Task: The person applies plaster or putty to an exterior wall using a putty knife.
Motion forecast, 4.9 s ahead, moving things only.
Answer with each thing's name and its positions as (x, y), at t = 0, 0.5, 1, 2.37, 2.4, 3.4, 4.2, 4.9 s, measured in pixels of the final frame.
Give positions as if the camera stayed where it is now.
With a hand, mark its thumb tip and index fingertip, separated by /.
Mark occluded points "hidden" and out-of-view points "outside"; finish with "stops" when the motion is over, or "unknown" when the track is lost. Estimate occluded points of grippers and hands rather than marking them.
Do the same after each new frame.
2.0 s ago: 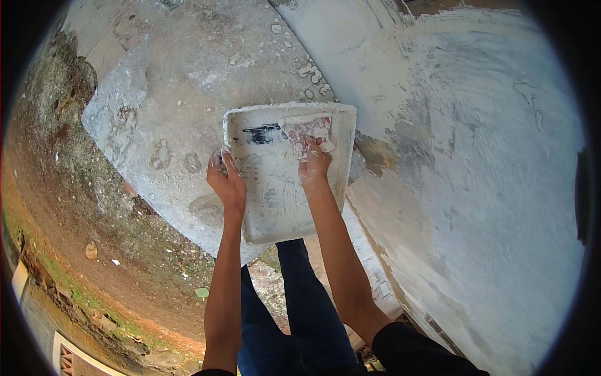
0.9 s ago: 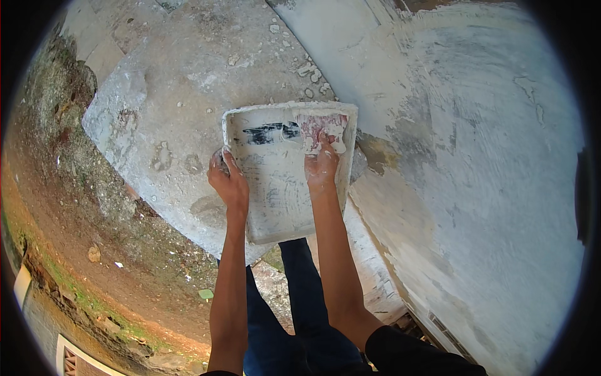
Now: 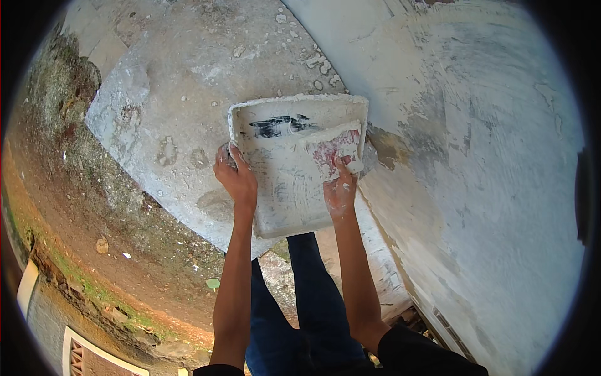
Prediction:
plaster-covered red putty knife: (335, 151) (300, 152) (313, 159) (334, 183) (335, 184) (459, 277) (445, 319) (432, 330)
left hand: (229, 148)/(234, 151) (233, 148)/(234, 149) (236, 149)/(237, 148) (231, 147)/(234, 149) (232, 147)/(233, 150) (268, 227)/(274, 214) (483, 338)/(484, 332) (472, 343)/(475, 342)
right hand: (335, 159)/(340, 149) (308, 160)/(312, 156) (322, 164)/(326, 157) (343, 197)/(347, 182) (345, 201)/(350, 186) (450, 293)/(454, 279) (441, 325)/(444, 319) (427, 335)/(431, 330)

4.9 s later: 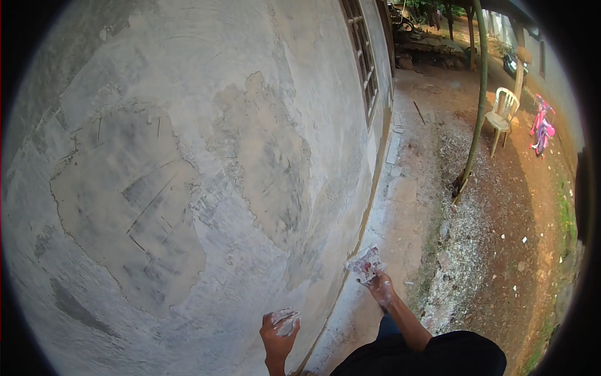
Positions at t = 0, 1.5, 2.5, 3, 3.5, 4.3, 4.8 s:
plaster-covered red putty knife: (364, 266) (375, 148) (284, 73) (271, 76) (291, 91) (289, 110) (280, 61)
left hand: (297, 321)/(293, 314) (350, 173)/(337, 166) (248, 64)/(243, 56) (234, 69)/(230, 55) (234, 66)/(226, 46) (243, 63)/(231, 40) (244, 72)/(229, 49)
right hand: (375, 268)/(367, 264) (383, 150)/(377, 149) (297, 99)/(290, 80) (286, 100)/(276, 89) (306, 106)/(296, 93) (304, 128)/(294, 118) (293, 80)/(289, 70)

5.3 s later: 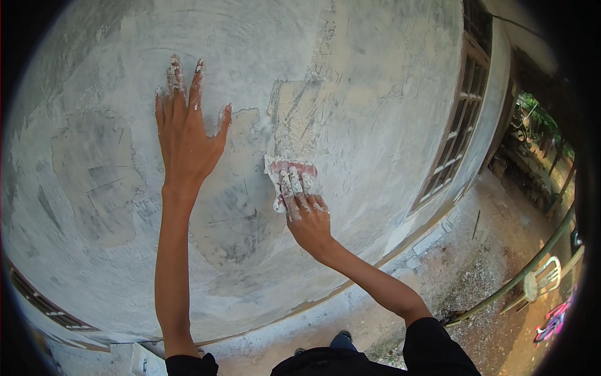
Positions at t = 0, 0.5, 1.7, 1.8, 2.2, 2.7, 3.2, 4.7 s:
plaster-covered red putty knife: (291, 178) (294, 142) (297, 201) (297, 209) (261, 157) (292, 101) (305, 161) (297, 81)
left hand: (222, 105)/(205, 63) (239, 144)/(226, 107) (307, 225)/(302, 214) (306, 230)/(299, 223) (276, 185)/(262, 164) (297, 138)/(296, 109) (311, 196)/(304, 168) (292, 81)/(277, 90)
right hand: (296, 207)/(292, 192) (323, 136)/(304, 123) (319, 224)/(314, 218) (324, 234)/(317, 226) (363, 172)/(358, 160) (368, 164)/(362, 155) (363, 167)/(357, 160) (360, 167)/(353, 163)

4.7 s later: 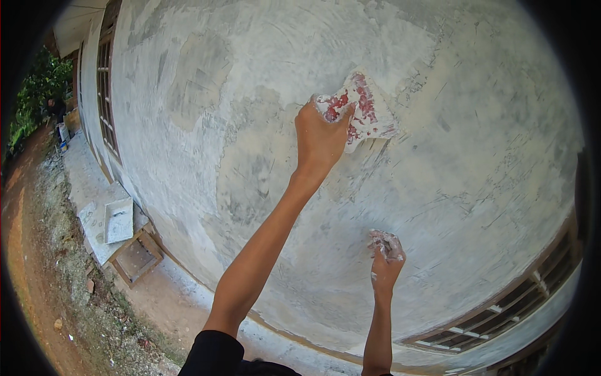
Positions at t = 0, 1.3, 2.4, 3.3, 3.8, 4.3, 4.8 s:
plaster-covered red putty knife: (359, 111) (348, 89) (422, 153) (330, 180) (403, 62) (308, 216) (417, 73)
left hand: (351, 106)/(338, 108) (344, 108)/(350, 82) (318, 143)/(330, 107) (296, 84)/(303, 50) (291, 81)/(297, 48) (293, 80)/(299, 45) (288, 76)/(292, 40)
right hand: (378, 243)/(375, 235) (392, 243)/(389, 233) (412, 182)/(419, 160) (343, 207)/(336, 184) (413, 87)/(407, 68) (308, 246)/(304, 230) (442, 75)/(442, 60)

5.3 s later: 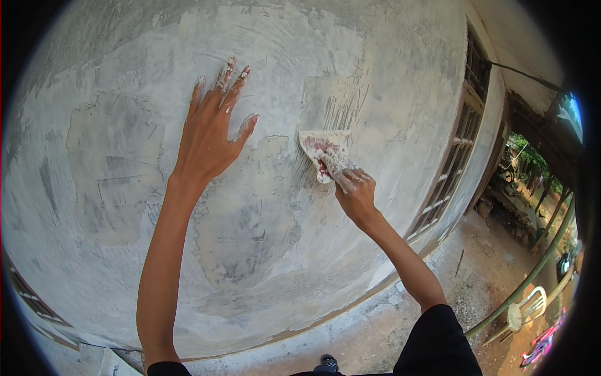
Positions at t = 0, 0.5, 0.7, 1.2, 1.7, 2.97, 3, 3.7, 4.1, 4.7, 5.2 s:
plaster-covered red putty knife: (324, 151) (344, 107) (379, 48) (313, 231) (387, 48) (358, 85) (354, 99) (337, 125) (366, 120) (312, 164) (300, 183)
left hand: (251, 114)/(248, 72) (249, 115)/(248, 73) (245, 115)/(247, 73) (244, 114)/(247, 73) (241, 114)/(242, 75) (238, 112)/(235, 74) (239, 113)/(236, 75) unknown
right hand: (338, 184)/(334, 177) (368, 108)/(360, 94) (393, 66)/(387, 51) (330, 245)/(326, 240) (403, 64)/(401, 53) (362, 116)/(360, 105) (353, 131)/(352, 120) (333, 158)/(337, 149) (366, 144)/(370, 134) (319, 192)/(320, 183) (312, 215)/(306, 204)

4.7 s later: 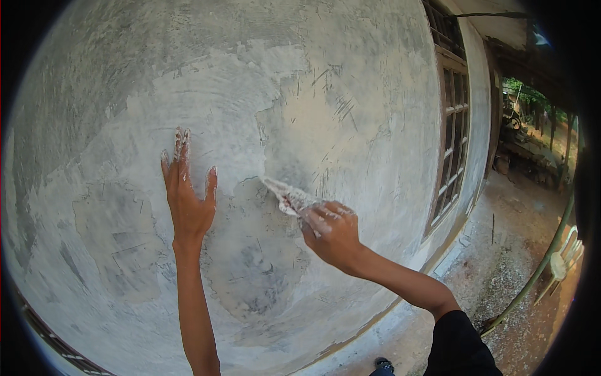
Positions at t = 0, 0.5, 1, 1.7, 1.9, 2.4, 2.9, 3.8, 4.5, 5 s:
plaster-covered red putty knife: (289, 196) (290, 212) (301, 92) (310, 264) (314, 220) (317, 231) (308, 123) (306, 225) (289, 173) (301, 238)
right hand: (305, 220)/(302, 211) (310, 239)/(301, 232) (330, 94)/(315, 83) (327, 277)/(324, 273) (335, 255)/(332, 248) (344, 258)/(333, 235) (369, 214)/(362, 205) (376, 196)/(368, 193) (379, 189)/(371, 189) (376, 192)/(367, 193)

